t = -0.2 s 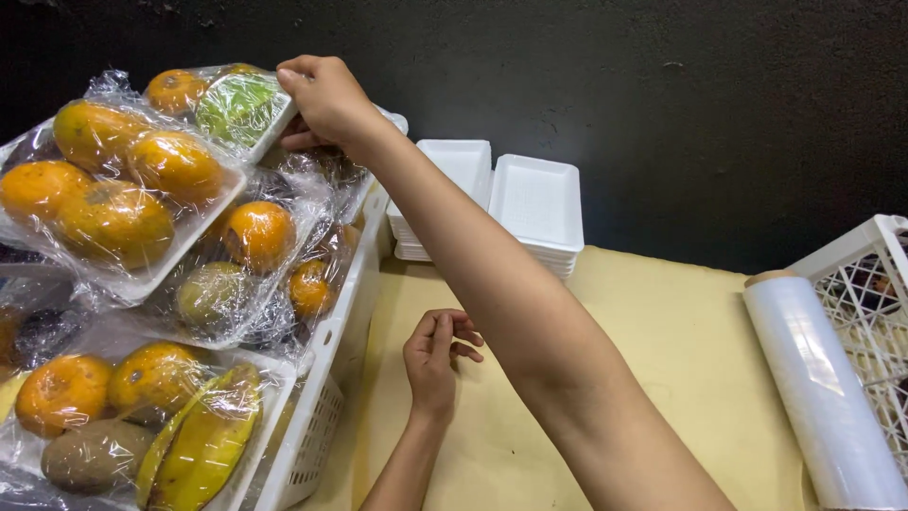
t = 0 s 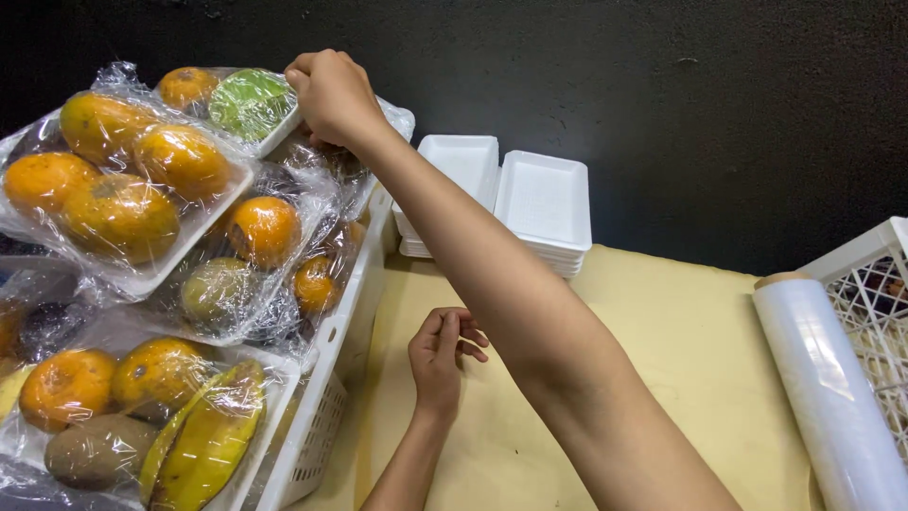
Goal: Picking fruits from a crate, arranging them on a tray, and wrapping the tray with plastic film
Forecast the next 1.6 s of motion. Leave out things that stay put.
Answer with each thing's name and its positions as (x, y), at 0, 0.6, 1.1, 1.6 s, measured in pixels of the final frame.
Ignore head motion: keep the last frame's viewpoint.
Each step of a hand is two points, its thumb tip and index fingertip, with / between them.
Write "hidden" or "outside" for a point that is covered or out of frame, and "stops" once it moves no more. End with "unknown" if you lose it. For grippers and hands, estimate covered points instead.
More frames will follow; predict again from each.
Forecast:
empty white foam tray: (455, 166) (455, 166) (450, 181) (505, 198)
left hand: (452, 314)/(473, 321) (451, 314)/(473, 317) (449, 313)/(471, 316) (449, 320)/(441, 284)
right hand: (294, 70)/(287, 88) (496, 150)/(502, 143) (483, 189)/(490, 159) (542, 213)/(530, 184)

